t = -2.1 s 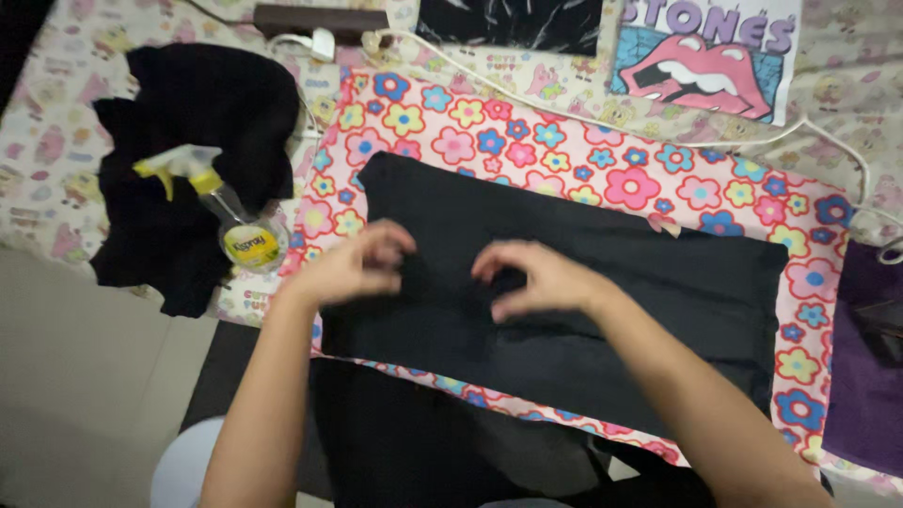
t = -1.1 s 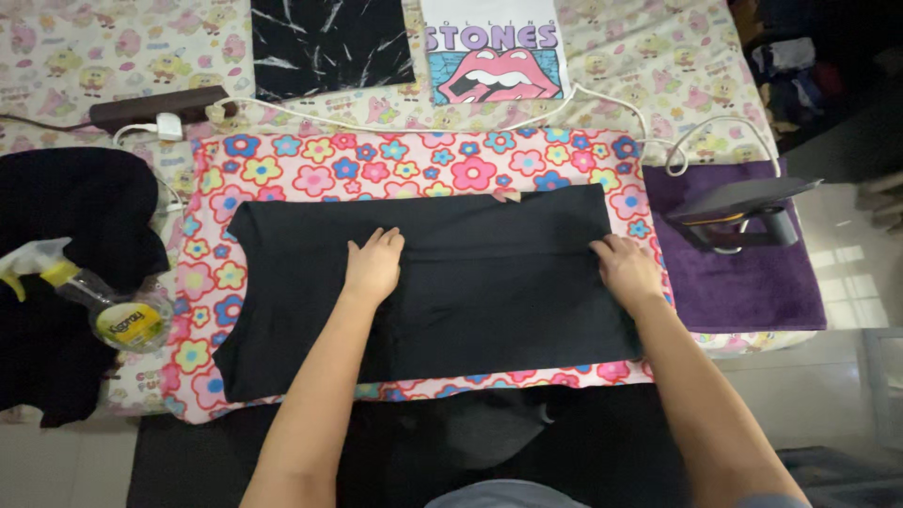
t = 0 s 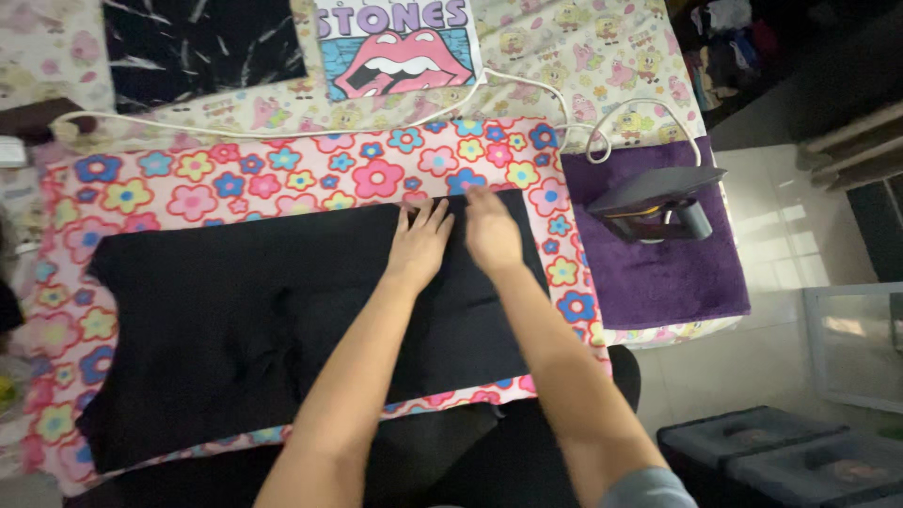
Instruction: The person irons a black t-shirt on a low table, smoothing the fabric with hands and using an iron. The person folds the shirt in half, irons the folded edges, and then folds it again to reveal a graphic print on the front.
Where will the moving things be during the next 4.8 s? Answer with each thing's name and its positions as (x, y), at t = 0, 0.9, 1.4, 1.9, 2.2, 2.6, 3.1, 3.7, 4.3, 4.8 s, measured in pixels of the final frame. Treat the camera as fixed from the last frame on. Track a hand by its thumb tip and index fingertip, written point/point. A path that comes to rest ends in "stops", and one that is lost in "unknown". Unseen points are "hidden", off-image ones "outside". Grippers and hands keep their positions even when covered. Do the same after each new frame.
corded clothes iron: (652, 206) (652, 206) (532, 216) (511, 233) (485, 221) (483, 210) (503, 238) (389, 249) (362, 234) (338, 252)
left hand: (443, 235)/(449, 214) (472, 253)/(437, 208) (388, 266)/(357, 228) (404, 258)/(374, 216) (444, 243)/(407, 197) (446, 244)/(406, 196) (244, 255)/(243, 230) (277, 301)/(250, 279) (228, 270)/(218, 250) (178, 260)/(148, 231)
right hand: (471, 212)/(469, 197) (646, 241)/(692, 252) (515, 222)/(533, 202) (481, 226)/(509, 208) (454, 206)/(481, 189) (452, 195)/(478, 181) (471, 236)/(485, 210) (360, 270)/(366, 240) (315, 238)/(341, 209) (305, 268)/(313, 240)

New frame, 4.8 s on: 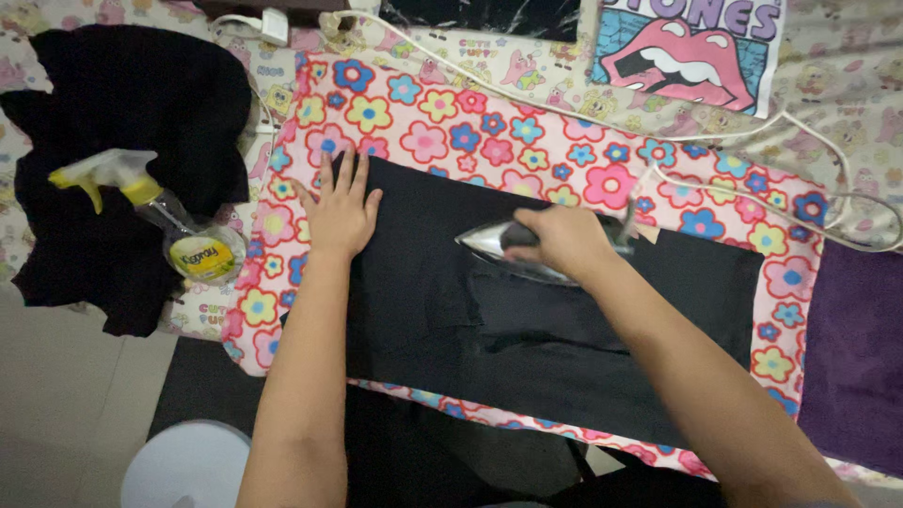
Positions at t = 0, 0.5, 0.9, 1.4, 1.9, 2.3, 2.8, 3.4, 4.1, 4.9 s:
black t-shirt with face print: (529, 303) (529, 303) (529, 303) (529, 303) (529, 303) (529, 303) (529, 303) (525, 289) (510, 286) (514, 294)
corded clothes iron: (529, 246) (509, 254) (506, 232) (685, 284) (585, 283) (494, 221) (479, 215) (431, 188) (409, 182) (387, 183)
left hand: (378, 193)/(362, 154) (391, 193)/(368, 150) (411, 214)/(386, 174) (402, 215)/(382, 176) (394, 231)/(360, 186) (404, 234)/(367, 188) (363, 182)/(328, 150) (355, 150)/(343, 150) (327, 174)/(316, 182) (282, 152)/(282, 142)
right hand: (510, 257)/(525, 230) (484, 252)/(512, 233) (481, 214)/(509, 193) (659, 272)/(696, 249) (562, 286)/(586, 260) (468, 227)/(487, 194) (454, 222)/(472, 193) (406, 192)/(429, 164) (377, 182)/(397, 152) (360, 202)/(365, 167)

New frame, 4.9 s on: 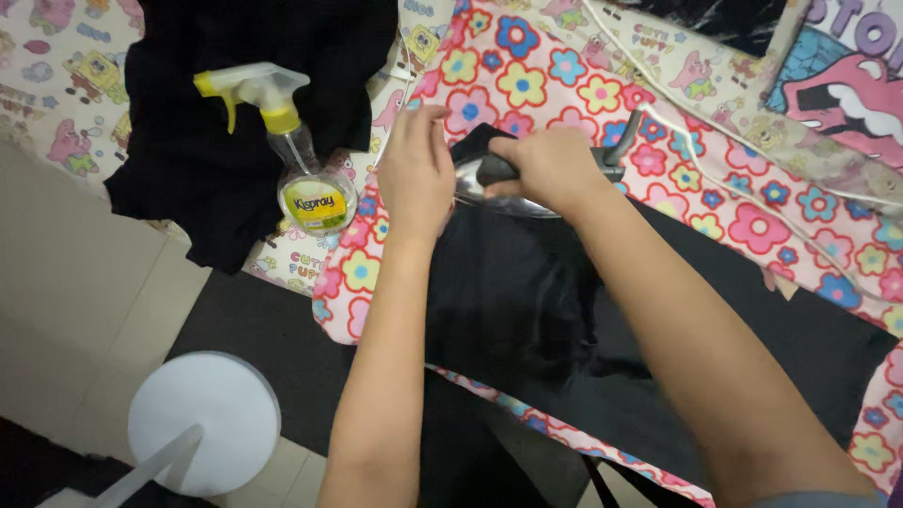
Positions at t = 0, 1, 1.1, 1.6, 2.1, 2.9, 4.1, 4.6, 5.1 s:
black t-shirt with face print: (628, 325) (628, 325) (628, 325) (640, 337) (646, 359) (637, 355) (647, 375) stops
corded clothes iron: (522, 181) (694, 320) (707, 333) (731, 347) (731, 347) (731, 347) (731, 347) (731, 347) (724, 324)
left hand: (441, 127)/(443, 115) (522, 335)/(520, 291) (506, 362)/(505, 320) (485, 350)/(495, 337) (480, 353)/(478, 343) (547, 337)/(567, 301) (531, 283)/(491, 231) (513, 333)/(516, 289) (487, 339)/(464, 337)
right hand: (491, 196)/(506, 158) (653, 313)/(686, 271) (655, 318)/(696, 272) (586, 326)/(590, 318) (602, 349)/(604, 339) (590, 308)/(599, 292) (514, 306)/(546, 266) (643, 350)/(662, 306) (695, 284)/(740, 275)

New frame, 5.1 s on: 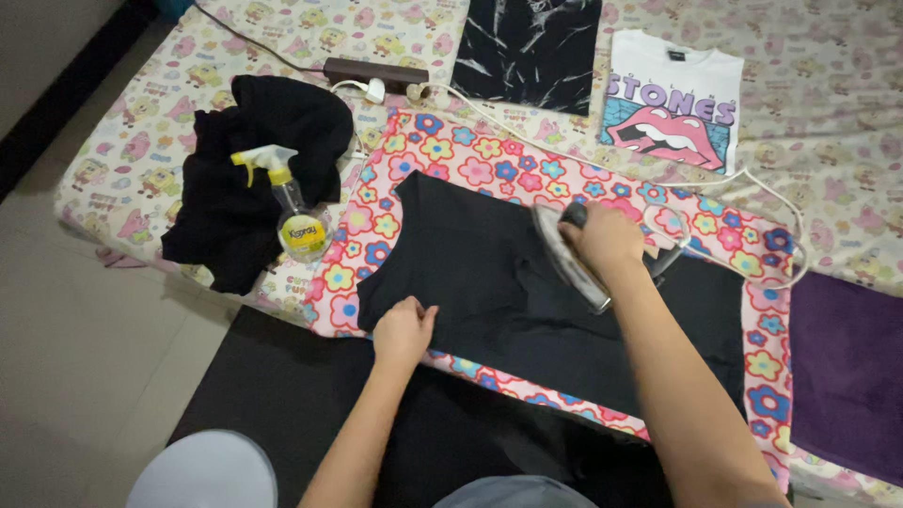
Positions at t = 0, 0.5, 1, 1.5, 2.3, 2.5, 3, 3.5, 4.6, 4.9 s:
black t-shirt with face print: (550, 303) (552, 307) (546, 295) (534, 284) (535, 285) (536, 285) (538, 283) (552, 298) stops
corded clothes iron: (586, 251) (502, 290) (507, 283) (474, 267) (449, 281) (447, 289) (461, 305) (518, 348) (566, 326) (603, 329)
left hand: (435, 310)/(419, 315) (431, 318)/(416, 310) (432, 310)/(417, 304) (430, 308)/(415, 303) (427, 313)/(412, 301) (425, 313)/(410, 302) (407, 304)/(399, 299) (427, 318)/(429, 302) (432, 324)/(434, 311) (429, 313)/(428, 308)
right hand: (557, 229)/(587, 221) (484, 266)/(510, 261) (491, 260)/(519, 258) (454, 248)/(480, 241) (432, 258)/(458, 249) (430, 268)/(454, 260) (442, 287)/(465, 275) (496, 344)/(504, 319) (546, 324)/(559, 308) (585, 332)/(609, 307)

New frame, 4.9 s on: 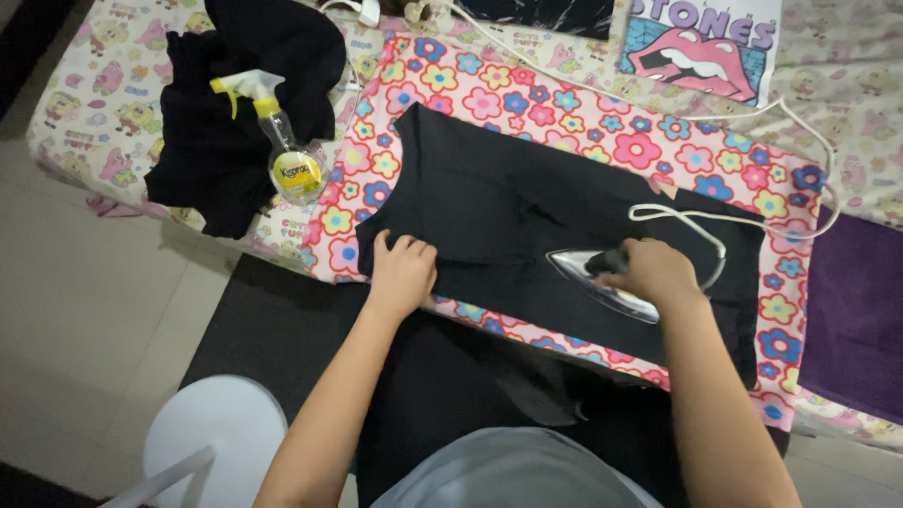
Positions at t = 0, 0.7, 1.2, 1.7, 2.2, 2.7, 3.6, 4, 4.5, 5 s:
corded clothes iron: (614, 279) (628, 281) (628, 281) (628, 281) (628, 281) (589, 260) (485, 171) (464, 158) (438, 139) (470, 182)
left hand: (432, 263)/(430, 258) (432, 152)/(428, 157) (440, 152)/(438, 138) (463, 159)/(435, 118) (421, 186)/(415, 182) (442, 226)/(427, 192) (448, 221)/(423, 192) (448, 216)/(416, 189) (417, 190)/(383, 166) (407, 183)/(396, 150)
right hand: (596, 283)/(623, 257) (530, 184)/(539, 166) (534, 174)/(529, 150) (463, 184)/(493, 142) (571, 230)/(599, 231) (571, 248)/(597, 232) (465, 180)/(483, 158) (442, 161)/(463, 137) (416, 143)/(443, 128) (454, 195)/(468, 171)

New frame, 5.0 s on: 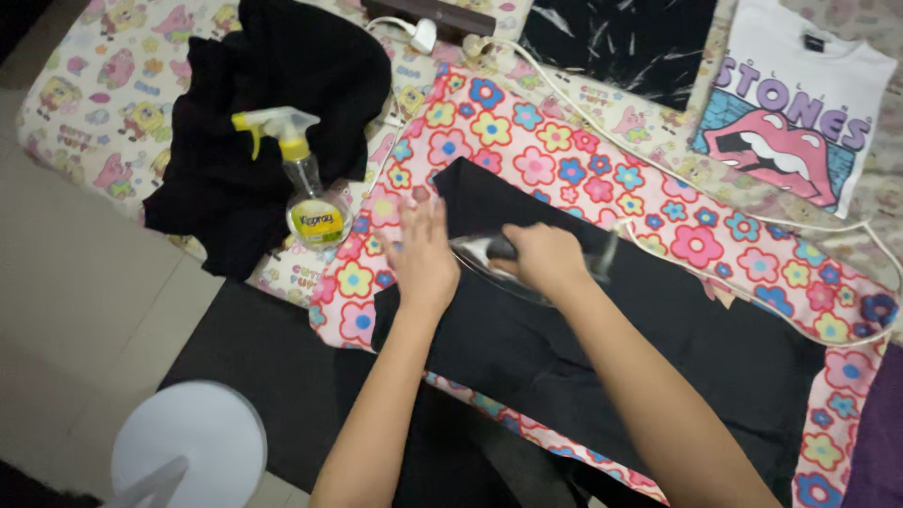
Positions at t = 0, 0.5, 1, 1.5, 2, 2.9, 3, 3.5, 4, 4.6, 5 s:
black t-shirt with face print: (593, 332) (593, 332) (593, 332) (593, 332) (593, 332) (593, 332) (579, 348) (555, 345) (579, 349) (515, 308) (513, 308)
corded clothes iron: (515, 262) (576, 245) (641, 297) outside outside outside outside outside outside hidden hidden
left hand: (440, 243)/(434, 203) (511, 230)/(489, 183) (524, 248)/(509, 197) (757, 386)/(770, 327) (820, 472)/(835, 417) (771, 441)/(763, 390) (768, 433)/(757, 387) (741, 340)/(757, 342) (702, 294)/(725, 277) (399, 244)/(402, 226) (434, 244)/(410, 217)
right hand: (492, 268)/(511, 241) (551, 230)/(585, 220) (615, 277)/(650, 267) outside outside (765, 441)/(808, 450) (754, 440)/(782, 449) (779, 404)/(745, 379) (741, 341)/(772, 299) (385, 308)/(416, 267) (550, 258)/(553, 240)

